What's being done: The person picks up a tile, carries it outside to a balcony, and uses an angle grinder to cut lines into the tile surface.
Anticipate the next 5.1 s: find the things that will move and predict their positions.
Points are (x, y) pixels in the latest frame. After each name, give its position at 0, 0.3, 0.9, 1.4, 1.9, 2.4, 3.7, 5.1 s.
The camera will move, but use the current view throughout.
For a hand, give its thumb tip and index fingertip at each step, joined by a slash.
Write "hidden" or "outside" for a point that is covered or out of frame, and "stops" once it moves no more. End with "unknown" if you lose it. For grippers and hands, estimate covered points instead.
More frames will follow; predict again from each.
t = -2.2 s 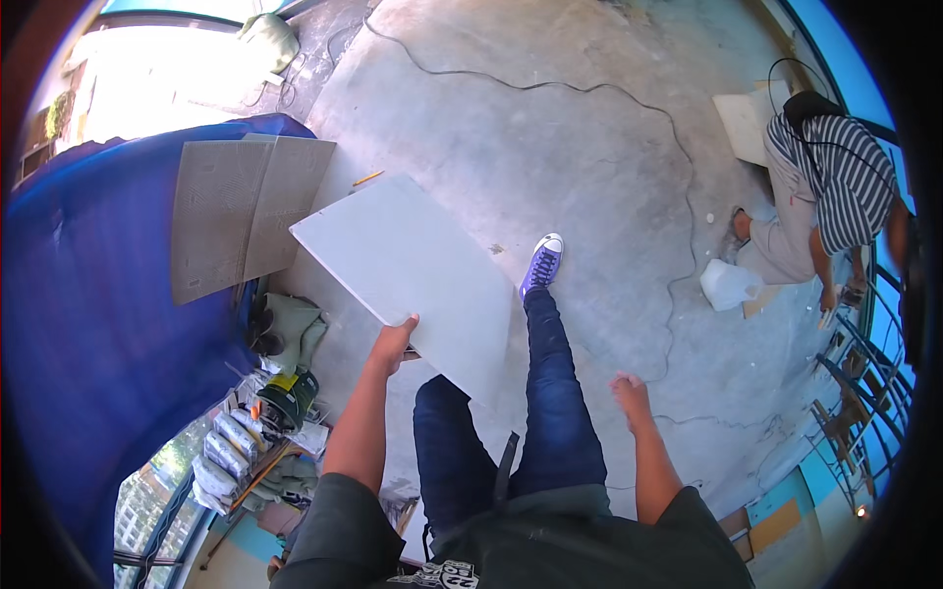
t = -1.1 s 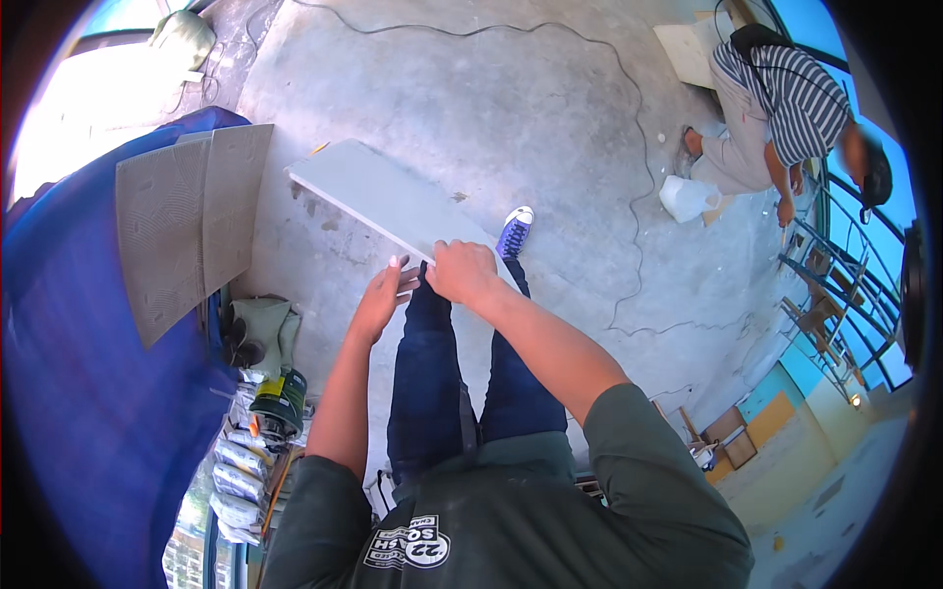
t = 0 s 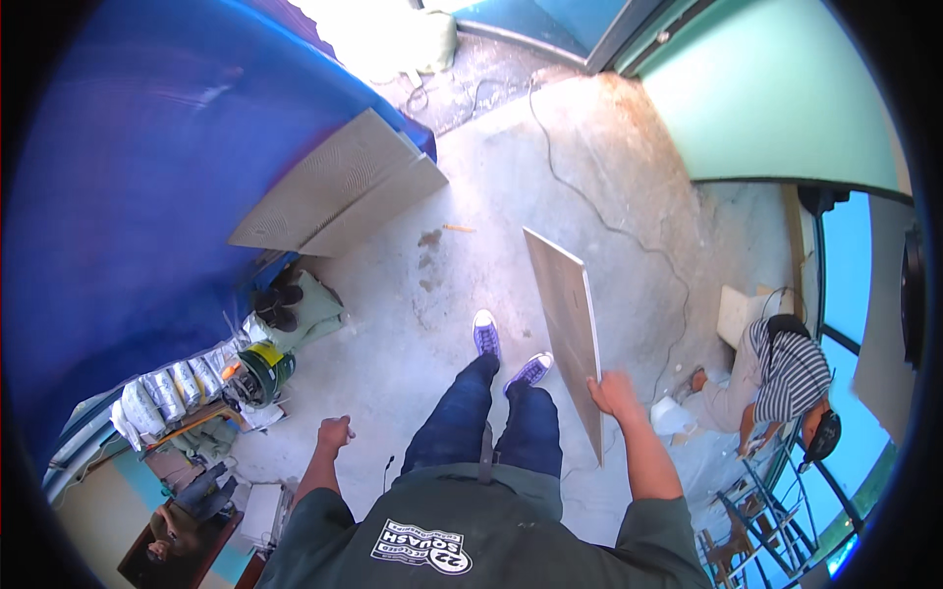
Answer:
large light grey tile: (569, 327) (616, 321) (655, 180) (606, 45) outside outside outside outside
left hand: (347, 415)/(350, 432) (361, 355)/(371, 364) (416, 219)/(421, 220) (406, 37)/(414, 59) (373, 57)/(375, 61) (298, 81)/(304, 86) (254, 22)/(259, 26) outside
right hand: (587, 379)/(601, 384) (634, 374)/(646, 380) (692, 229)/(703, 239) (667, 86)/(682, 96) outside/(591, 3) outside outside outside

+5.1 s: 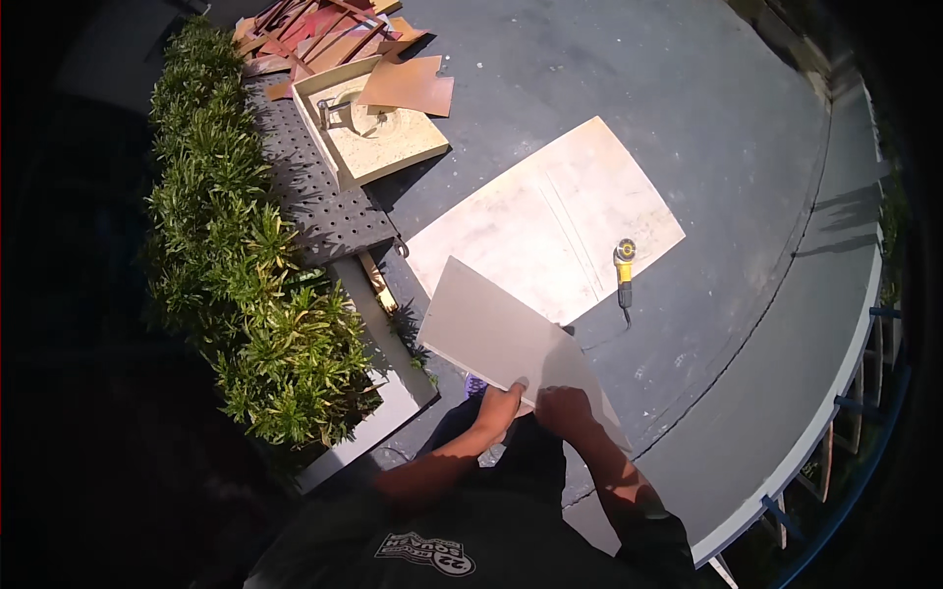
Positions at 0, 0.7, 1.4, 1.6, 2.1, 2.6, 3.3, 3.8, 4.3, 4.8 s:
large light grey tile: (516, 346) (521, 346) (511, 309) (515, 288) (518, 266) (519, 278) (523, 286) (529, 276) (526, 277) (540, 272)
yellow angle grinder: (625, 271) (625, 271) (625, 271) (625, 271) (625, 271) (625, 271) (625, 271) (631, 267) (631, 279) (618, 311)
left hand: (527, 386)/(530, 384) (513, 373)/(511, 367) (469, 328)/(472, 330) (469, 308)/(472, 311) (479, 294)/(481, 295) (494, 314)/(501, 315) (512, 347)/(516, 347) (510, 346)/(521, 352) (516, 345)/(529, 345) (542, 345)/(554, 347)
right hand: (540, 409)/(549, 406) (608, 388)/(601, 401) (593, 335)/(593, 351) (599, 314)/(602, 327) (594, 260)/(602, 274) (604, 268)/(609, 277) (644, 326)/(657, 322) (633, 286)/(645, 281) (637, 295)/(642, 294) (629, 331)/(634, 316)

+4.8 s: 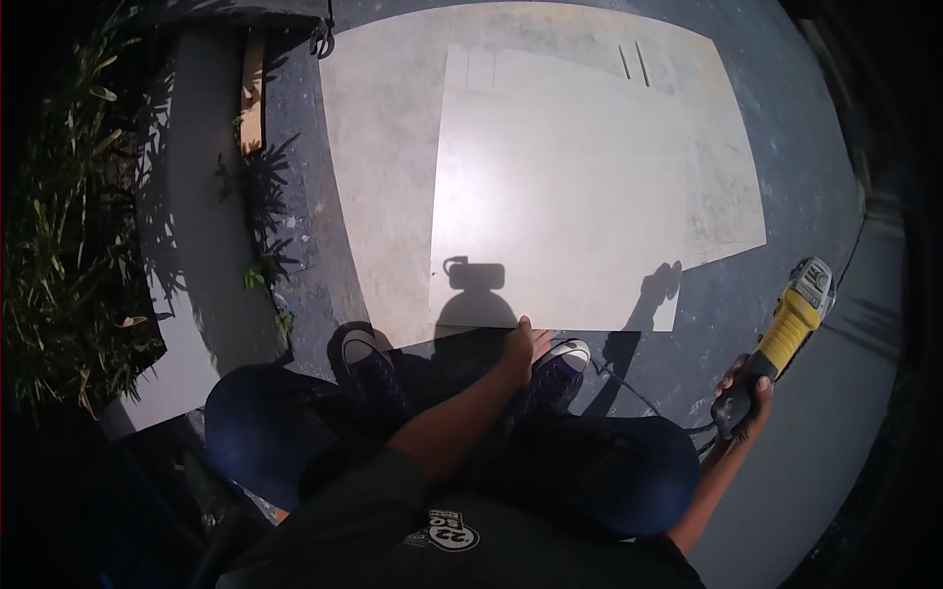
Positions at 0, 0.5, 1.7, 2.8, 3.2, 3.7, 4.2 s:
yellow angle grinder: (785, 333) (807, 249) (598, 195) (610, 196) (609, 198) (607, 195) (596, 167)
left hand: (523, 318)/(540, 327) (561, 296)/(564, 318) (598, 244)/(608, 247) (620, 255)/(612, 242) (623, 252)/(619, 242) (627, 248)/(628, 244) (625, 259)/(629, 258)
right hand: (761, 376)/(754, 343) (801, 318)/(767, 247) (635, 182)/(579, 174) (644, 179)/(589, 189) (643, 182)/(604, 178) (640, 175)/(602, 174) (647, 133)/(585, 149)

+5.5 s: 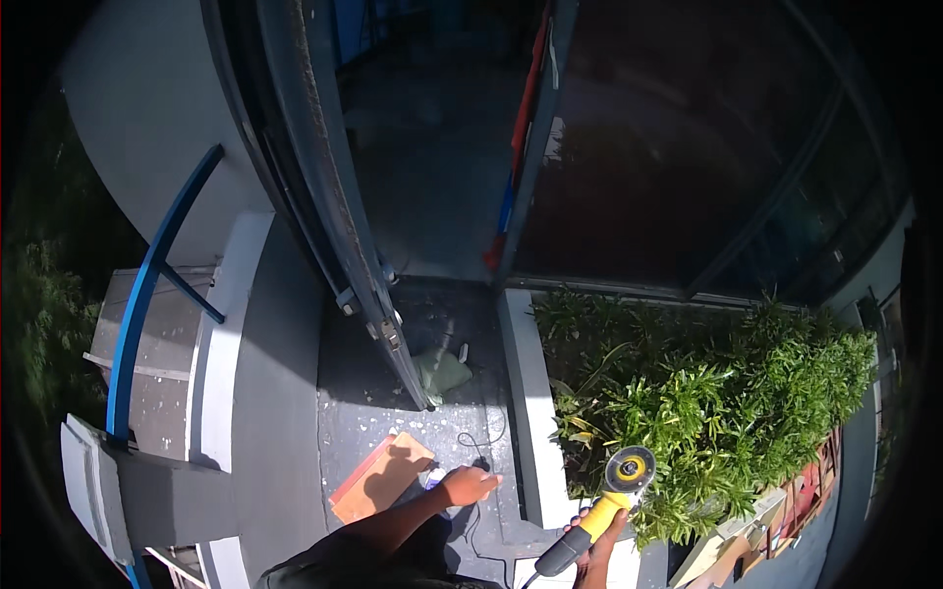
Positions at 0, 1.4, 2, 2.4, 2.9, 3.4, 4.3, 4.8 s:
yellow angle grinder: (600, 518) (631, 326) (622, 299) (626, 297) (622, 295) (617, 301) stops
left hand: (504, 488)/(488, 497) (630, 337)/(624, 349) (621, 308)/(608, 318) (628, 308)/(612, 332) (618, 312)/(607, 321) (615, 310)/(605, 317) (620, 306)/(611, 312) (622, 318)/(611, 317)
right hand: (635, 514)/(596, 510) (646, 327)/(628, 330) (640, 289)/(618, 298) (647, 291)/(627, 295) (644, 288)/(624, 296) (640, 297)/(620, 306) stops

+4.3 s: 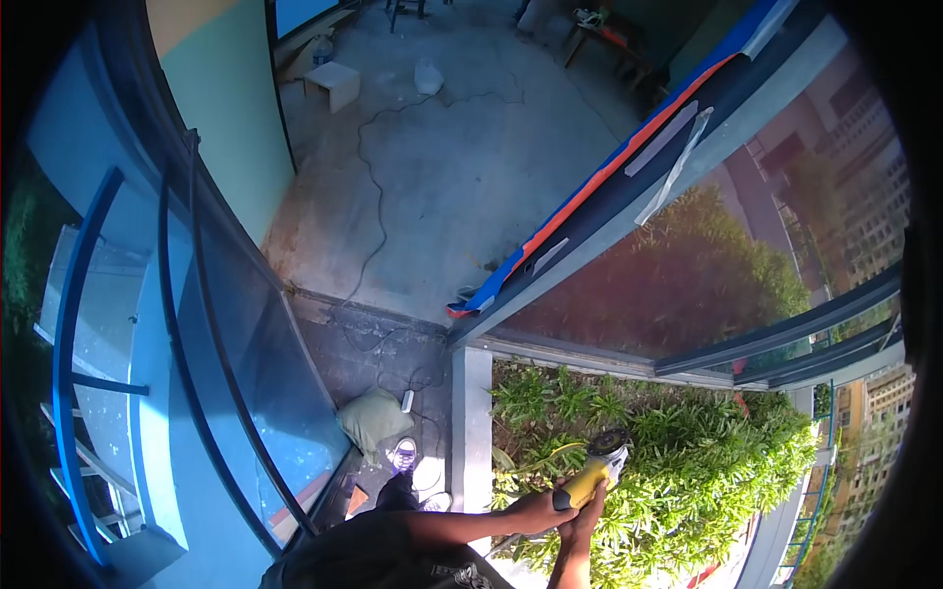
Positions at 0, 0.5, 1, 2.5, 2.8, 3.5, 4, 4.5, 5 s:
left hand: (581, 512)/(571, 487) (578, 519)/(569, 489) (576, 520)/(573, 490) (580, 528)/(571, 511) (578, 530)/(567, 514) (580, 529)/(570, 518) (579, 529)/(568, 518) (575, 528)/(565, 515) (574, 527)/(566, 504)
right hand: (610, 482)/(584, 475) (611, 485)/(588, 477) (610, 487)/(588, 480) (610, 497)/(590, 488) stops

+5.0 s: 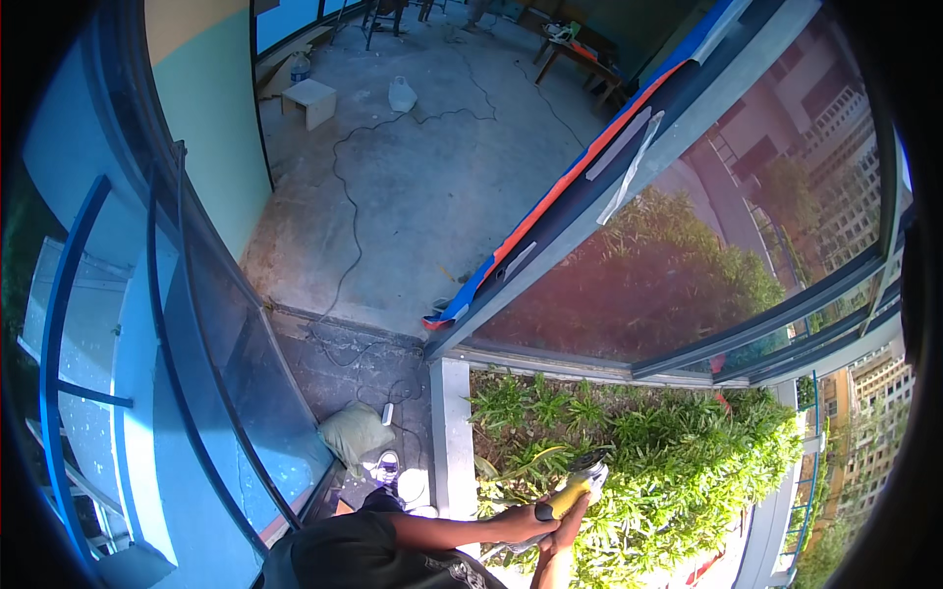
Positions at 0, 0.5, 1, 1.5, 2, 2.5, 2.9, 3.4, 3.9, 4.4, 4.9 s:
yellow angle grinder: (569, 498) (568, 498) (571, 495) (573, 502) (550, 535) outside outside outside outside outside outside
left hand: (560, 523)/(550, 503) (560, 525)/(550, 507) (567, 520)/(556, 506) (566, 526)/(554, 517) (528, 552)/(515, 532) outside outside outside outside outside outside
right hand: (588, 498)/(567, 488) (590, 497)/(565, 489) (592, 499)/(572, 488) (592, 505)/(576, 494) (553, 535)/(546, 529) outside outside outside outside outside outside

